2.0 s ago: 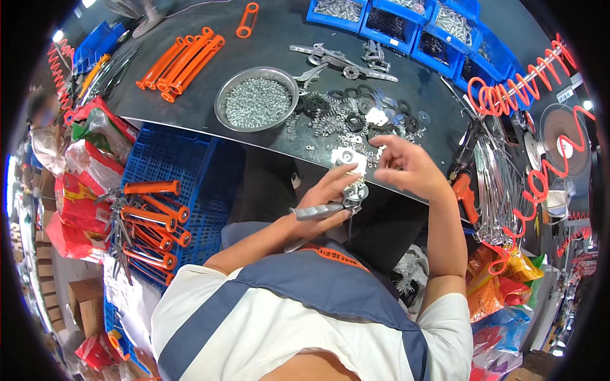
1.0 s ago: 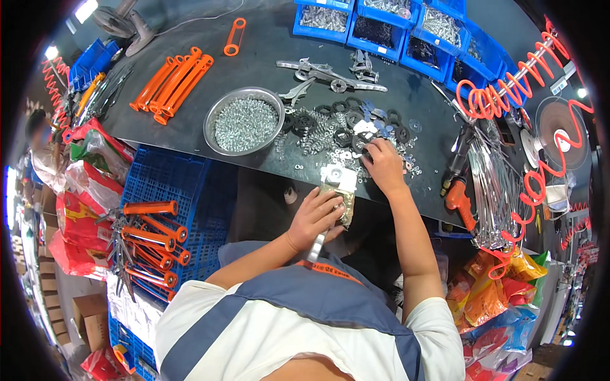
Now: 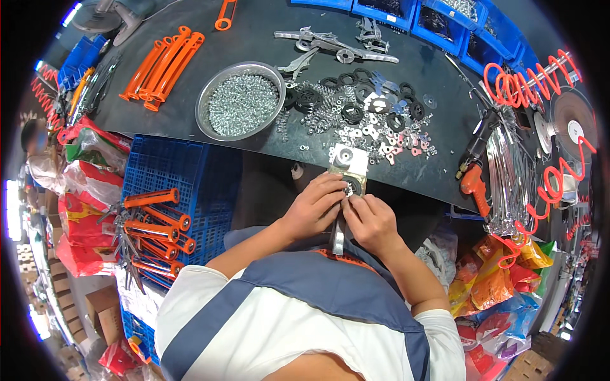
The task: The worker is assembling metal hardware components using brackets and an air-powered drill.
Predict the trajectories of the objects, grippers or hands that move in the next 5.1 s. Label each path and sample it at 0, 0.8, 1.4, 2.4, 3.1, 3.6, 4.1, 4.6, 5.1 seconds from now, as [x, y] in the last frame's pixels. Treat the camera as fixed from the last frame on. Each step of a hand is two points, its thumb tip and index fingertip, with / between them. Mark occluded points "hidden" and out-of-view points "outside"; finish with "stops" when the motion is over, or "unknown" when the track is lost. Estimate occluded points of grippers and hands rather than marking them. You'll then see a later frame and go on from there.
orange caulking gun frame: [227, 11] [227, 11] [227, 11] [224, 9] [343, 14] [373, 129] [363, 149] [347, 150] [355, 148]
bunch of orange caulking gun frames: [163, 67] [163, 67] [167, 67] [202, 74] stops
left hand: [339, 206]/[344, 195] [195, 66]/[186, 52] [170, 61]/[148, 66] [230, 23]/[228, 18] [299, 104]/[275, 86] [355, 199]/[353, 149] [348, 200]/[347, 171] [342, 199]/[336, 169] [348, 199]/[343, 174]
right hand: [353, 213]/[349, 200] [403, 206]/[403, 188] [397, 231]/[396, 223] [386, 219]/[383, 212] [407, 137]/[413, 86] [371, 126]/[357, 117] [407, 175]/[398, 163] [421, 137]/[422, 130] [420, 100]/[434, 96]

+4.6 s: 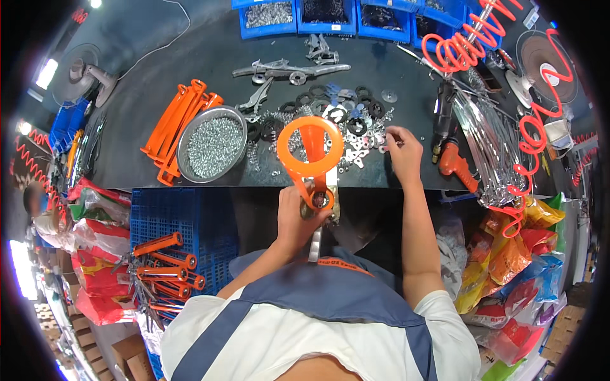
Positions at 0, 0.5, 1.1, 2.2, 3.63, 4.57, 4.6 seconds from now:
orange caulking gun frame: [313, 167] [317, 164] [325, 164] [319, 155] [285, 152] stops
orange pistol-grip air drill: [454, 162] [454, 162] [454, 162] [454, 162] [448, 218] [383, 235] [384, 237]
round metal plate with holes: [389, 96] [391, 96] [326, 199] [326, 199] [316, 204] stops
left hand: [325, 213]/[310, 186] [329, 212]/[317, 189] [328, 212]/[314, 185] [265, 172]/[255, 156] [211, 156]/[220, 157] [287, 213]/[294, 208] [287, 213]/[293, 208]
right hand: [389, 135]/[389, 128] [385, 99]/[399, 91] [325, 203]/[337, 191] [332, 201]/[336, 192] [438, 253]/[413, 213] [364, 260]/[356, 244] [362, 261]/[356, 247]

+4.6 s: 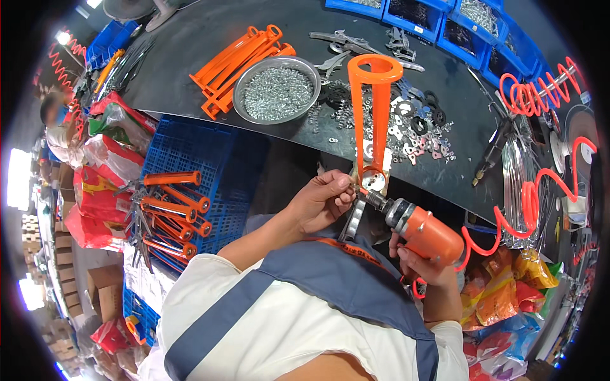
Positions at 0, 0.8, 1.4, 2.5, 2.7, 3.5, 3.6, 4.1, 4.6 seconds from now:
orange caulking gun frame: [373, 119] [388, 129] [410, 161] [406, 137] stops
orange pistol-grip air drill: [426, 233] [432, 198] [429, 181] [438, 227] [435, 225] [427, 231] [426, 230] [434, 224] [437, 231]
left hand: [340, 181]/[348, 178] [369, 203]/[377, 193] [367, 199]/[375, 192] [341, 190]/[349, 190] [341, 193]/[348, 190] [345, 189]/[352, 204] [347, 190]/[354, 204] [349, 189]/[365, 195] [350, 192]/[364, 186]
right hand: [400, 251]/[397, 235] [421, 225]/[419, 203] [424, 200]/[420, 196] [413, 255]/[411, 230] [413, 255]/[409, 230] [406, 257]/[403, 234] [405, 257]/[404, 235] [414, 255]/[410, 230] [416, 259]/[412, 233]

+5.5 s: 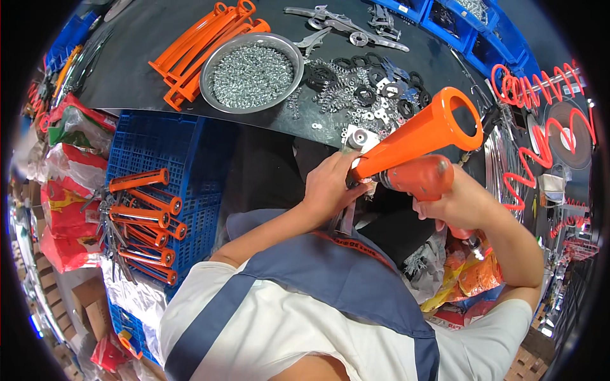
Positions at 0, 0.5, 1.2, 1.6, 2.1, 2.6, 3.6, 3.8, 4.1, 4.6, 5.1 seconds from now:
gray metal caulking gun handle with trigger and rod: [347, 211] [348, 212] [350, 201] [350, 201] [350, 201] [355, 207] [285, 185] [331, 208] [305, 229] [316, 229] [327, 232]
orange caulking gun frame: [415, 139] [412, 145] [412, 137] [412, 137] [412, 137] [395, 134] [188, 94] [228, 96] [305, 121] [360, 139] [374, 157]
orange pistol-grip air drill: [419, 178] [413, 179] [506, 209] [504, 210] [470, 176] [476, 185] stops
round metal plate with holes: [368, 174] [368, 174] [368, 174] [368, 174] [368, 174] hidden hidden [313, 165] [324, 196] [334, 206] hidden
left hand: [365, 187]/[360, 156] [366, 189]/[359, 156] [318, 144]/[315, 127] [267, 69]/[261, 61] [366, 179]/[375, 110] [388, 170]/[381, 142] [154, 117]/[223, 78] [179, 131]/[278, 85] [298, 183]/[335, 144] [339, 196]/[357, 166] [356, 199]/[366, 173]
right hand: [420, 207]/[412, 186] [420, 207]/[409, 186] [486, 237]/[480, 201] [495, 228]/[481, 211] [477, 187]/[480, 176] [339, 196]/[333, 189] [366, 207]/[355, 225] [359, 191]/[348, 198] [350, 143]/[367, 129] [390, 143]/[399, 130] [477, 153]/[480, 146]

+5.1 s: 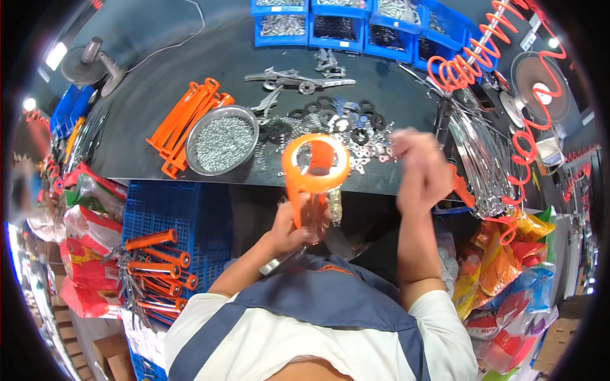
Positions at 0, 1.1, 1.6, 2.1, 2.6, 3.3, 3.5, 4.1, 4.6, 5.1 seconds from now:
gray metal caulking gun handle with trigger and rod: [288, 255] [306, 231] [303, 236] [299, 235] [306, 233] [288, 218] [267, 230] [120, 280] hidden hidden
orange caulking gun frame: [312, 186] [317, 162] [333, 137] [340, 141] [332, 140] [210, 150] [201, 153] [154, 270] hidden hidden
black straight air screwdriver: [444, 119] [447, 130] [477, 99] [379, 28] [468, 46] [443, 137] stops
left hand: [314, 226]/[325, 203] [326, 190]/[330, 177] [336, 167]/[337, 147] [340, 171]/[342, 154] [334, 172]/[336, 151] [191, 161]/[241, 135] [195, 164]/[244, 141] [143, 283]/[140, 272] [166, 221]/[163, 217] [264, 107]/[261, 104]
right hand: [405, 149]/[402, 142] [429, 126]/[438, 120] [471, 84]/[473, 68] [339, 50]/[338, 32] [444, 30]/[444, 20] [333, 208]/[324, 174] [313, 203]/[300, 168] [333, 181]/[326, 176] [399, 166]/[395, 160] [401, 169]/[399, 165]

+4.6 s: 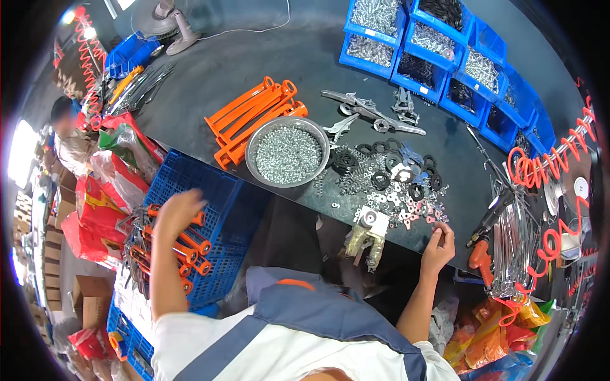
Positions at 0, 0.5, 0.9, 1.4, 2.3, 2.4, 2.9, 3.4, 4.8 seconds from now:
gray metal caulking gun handle: [340, 126] [346, 119] [362, 121] [386, 240] [330, 243] [333, 246] [358, 243] [332, 228] [349, 244]
left hand: [202, 204]/[199, 198] [333, 128]/[330, 124] [366, 115]/[366, 117] [353, 216]/[357, 205] [334, 243]/[339, 215] [333, 240]/[342, 212] [363, 242]/[366, 222] [341, 223]/[340, 212] [358, 222]/[361, 214]
right hand: [441, 230]/[439, 224] [440, 232]/[439, 228] [441, 236]/[442, 231] [385, 263]/[395, 270] [408, 195]/[409, 189] [409, 192]/[412, 188] [377, 235]/[379, 231] [389, 205]/[390, 201] [374, 242]/[374, 230]

